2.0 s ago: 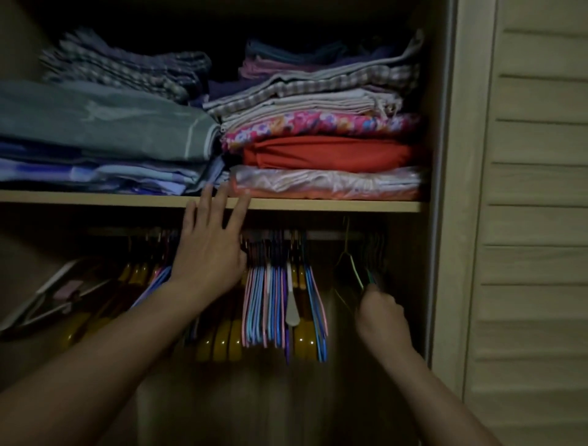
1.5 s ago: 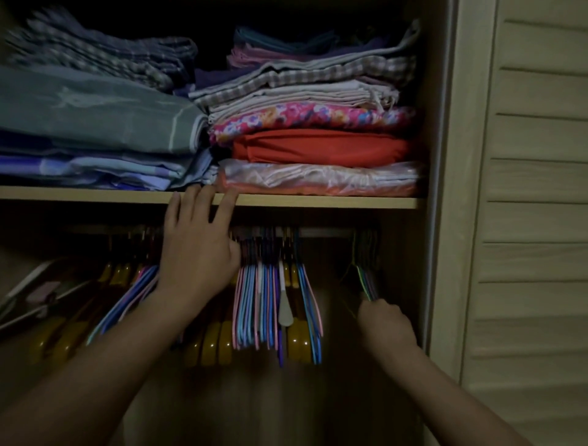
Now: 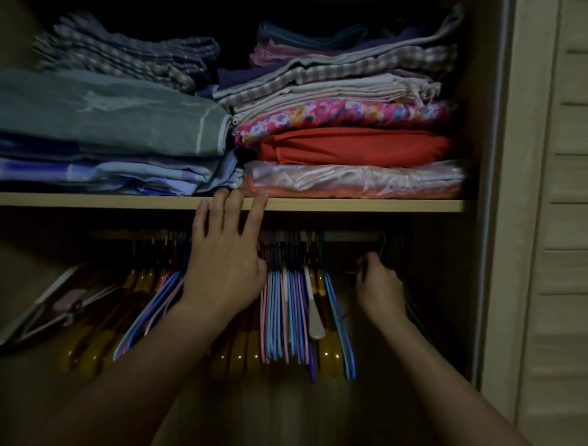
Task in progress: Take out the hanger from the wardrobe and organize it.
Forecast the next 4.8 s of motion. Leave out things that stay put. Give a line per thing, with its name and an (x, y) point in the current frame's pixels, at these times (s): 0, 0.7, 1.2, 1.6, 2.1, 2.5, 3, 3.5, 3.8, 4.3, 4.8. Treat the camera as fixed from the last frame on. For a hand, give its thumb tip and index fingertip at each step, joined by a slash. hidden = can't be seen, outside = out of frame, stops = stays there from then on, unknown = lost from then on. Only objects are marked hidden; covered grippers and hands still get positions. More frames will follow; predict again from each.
pink wire hanger: (354, 274) outside outside outside outside (397, 442) (425, 329) (394, 301) (402, 290) (406, 301) (422, 323)
left hand: (258, 257)/(256, 190) outside outside outside outside (272, 349)/(288, 332) (256, 252)/(253, 194) stops
right hand: (362, 268)/(360, 261) outside outside outside outside outside (421, 345)/(417, 360) (404, 328)/(397, 307) (398, 316)/(394, 282) (405, 322)/(396, 306) (338, 328)/(342, 316)

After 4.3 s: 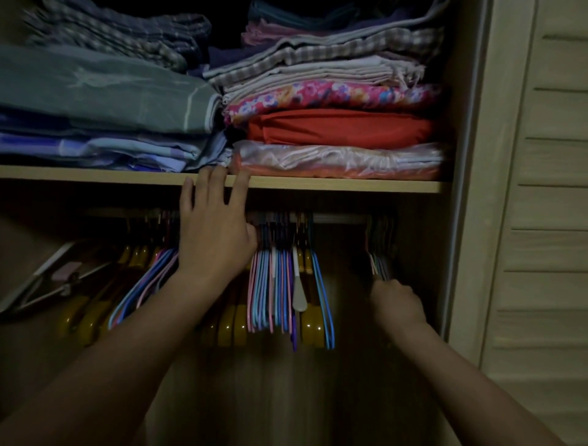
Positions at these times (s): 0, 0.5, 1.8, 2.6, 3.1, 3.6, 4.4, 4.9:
pink wire hanger: (373, 269) (381, 292) stops
blue wire hanger: (325, 300) (322, 289) (374, 269) (380, 299) stops
light blue wire hanger: (322, 300) (322, 300) (322, 300) (319, 290) (362, 261) (363, 276) (373, 300) (373, 300)
gold wide-shouldered hanger: (314, 300) (314, 300) (314, 300) (314, 300) (314, 300) (314, 300) (318, 285) (324, 268)
right hand: (383, 297)/(377, 283) (320, 302)/(326, 292) (384, 300)/(385, 283) (324, 315)/(324, 290) (379, 295)/(371, 268) (374, 318)/(367, 288) (317, 312)/(317, 318) (337, 240)/(329, 254)

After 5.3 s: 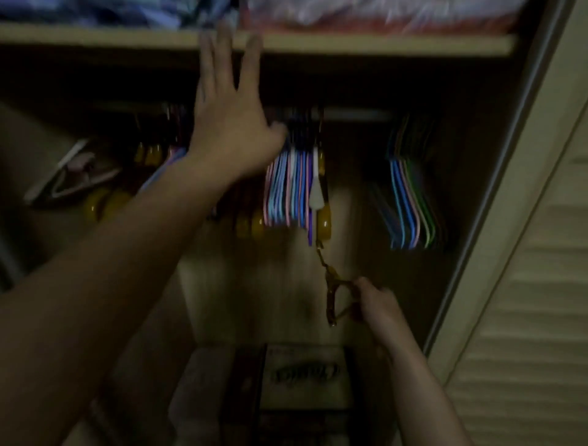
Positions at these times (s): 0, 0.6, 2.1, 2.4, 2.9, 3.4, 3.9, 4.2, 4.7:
gold wide-shouldered hanger: (338, 294) (240, 420) outside outside outside outside outside outside (60, 205)
gold wide-shouldered hanger: (115, 184) (115, 184) (115, 184) (115, 184) (115, 184) (109, 164) (58, 158) (65, 173) (65, 173)
hanger with pink clips: (81, 164) (81, 164) (81, 164) (81, 164) (81, 164) (81, 164) (22, 156) (30, 159) (30, 159)
left hand: (281, 133)/(258, 53) outside outside outside outside outside outside outside outside
right hand: (351, 280)/(345, 294) (323, 346)/(306, 370) (100, 187)/(88, 197) (38, 225)/(35, 239) (50, 204)/(52, 203) (75, 198)/(101, 170) outside/(36, 173) (120, 234)/(111, 203) (157, 224)/(142, 209)

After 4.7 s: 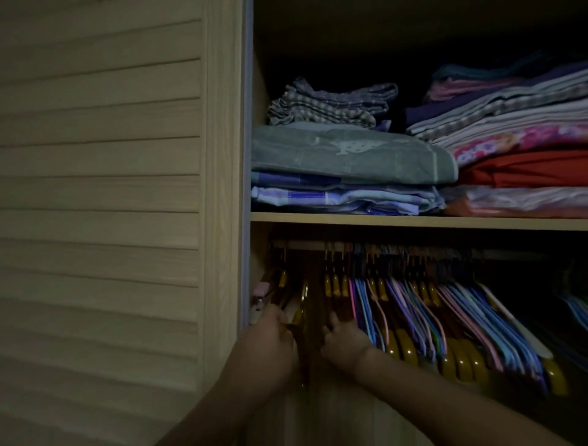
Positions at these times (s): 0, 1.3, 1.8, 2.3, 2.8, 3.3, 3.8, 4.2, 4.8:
gold wide-shouldered hanger: (299, 336) (289, 294) (293, 302) stops
gold wide-shouldered hanger: (528, 345) (528, 345) (528, 345) (527, 337) (562, 305) (550, 321) outside outside outside
left hand: (288, 322)/(292, 316) (312, 321)/(314, 306) (453, 316)/(453, 298) (463, 258)/(470, 205) (455, 264)/(457, 211) (457, 265)/(462, 209) (545, 432)/(551, 414) unknown
right hand: (344, 354)/(326, 337) (377, 358)/(367, 331) outside (546, 374)/(542, 354) (587, 309)/(587, 284) (569, 310)/(570, 303) outside outside outside

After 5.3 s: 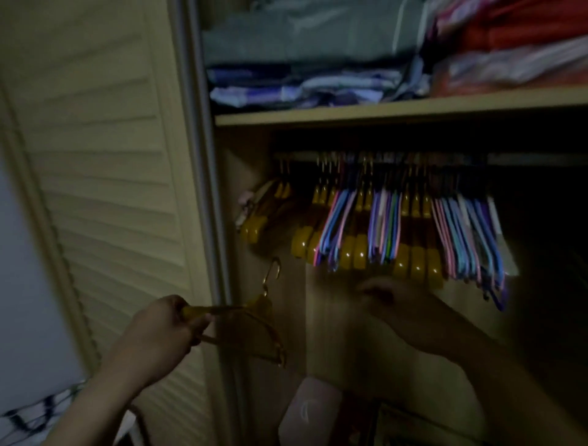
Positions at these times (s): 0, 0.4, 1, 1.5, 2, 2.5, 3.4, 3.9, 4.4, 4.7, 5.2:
gold wide-shouldered hanger: (248, 326) (265, 244) (290, 190) (284, 199) (287, 198) (277, 212) stops
white plastic hanger: (501, 237) (501, 237) (501, 237) (501, 237) (501, 237) (501, 237) (529, 216) (538, 235) outside outside outside
left hand: (208, 313)/(197, 322) (230, 227)/(213, 239) (275, 178)/(267, 181) (268, 199)/(253, 191) (299, 202)/(294, 201) (396, 153)/(406, 86) (399, 153)/(401, 95) (399, 158)/(405, 89) outside outside outside
right hand: (362, 296)/(352, 289) (347, 232)/(336, 229) (357, 241)/(355, 247) (354, 239)/(347, 243) (379, 237)/(369, 242) (537, 247)/(527, 244) (551, 226)/(535, 239) (558, 218)/(539, 226) outside outside outside

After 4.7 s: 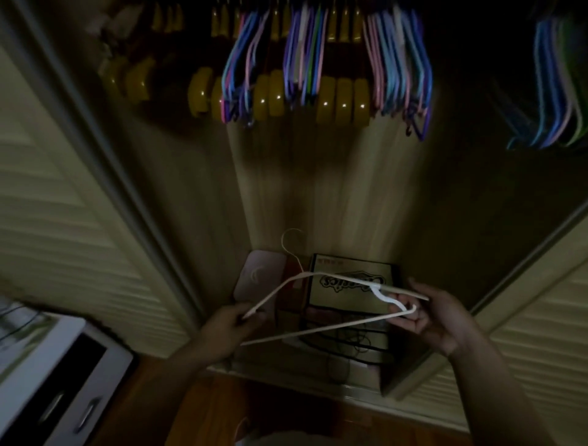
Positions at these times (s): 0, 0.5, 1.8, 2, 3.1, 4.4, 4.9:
gold wide-shouldered hanger: (152, 51) (152, 51) (152, 51) (146, 32) (180, 34) (206, 31) (226, 40)
gold wide-shouldered hanger: (163, 52) (163, 52) (163, 52) (160, 32) (193, 35) (218, 34) (236, 40)
white plastic hanger: (322, 303) (319, 303) (18, 127) (16, 160) (2, 136) outside (1, 80)
gold wide-shouldered hanger: (133, 51) (133, 51) (133, 51) (129, 38) (167, 33) (191, 23) hidden
hanger with pink clips: (99, 25) (99, 25) (99, 25) (99, 25) (134, 31) hidden hidden
left hand: (264, 314)/(265, 324) (236, 325)/(242, 322) outside outside outside outside outside
right hand: (409, 284)/(396, 292) (401, 289)/(394, 290) (129, 75)/(119, 52) (144, 97)/(70, 25) (151, 76)/(134, 53) (141, 21)/(148, 34) (166, 17)/(172, 30)

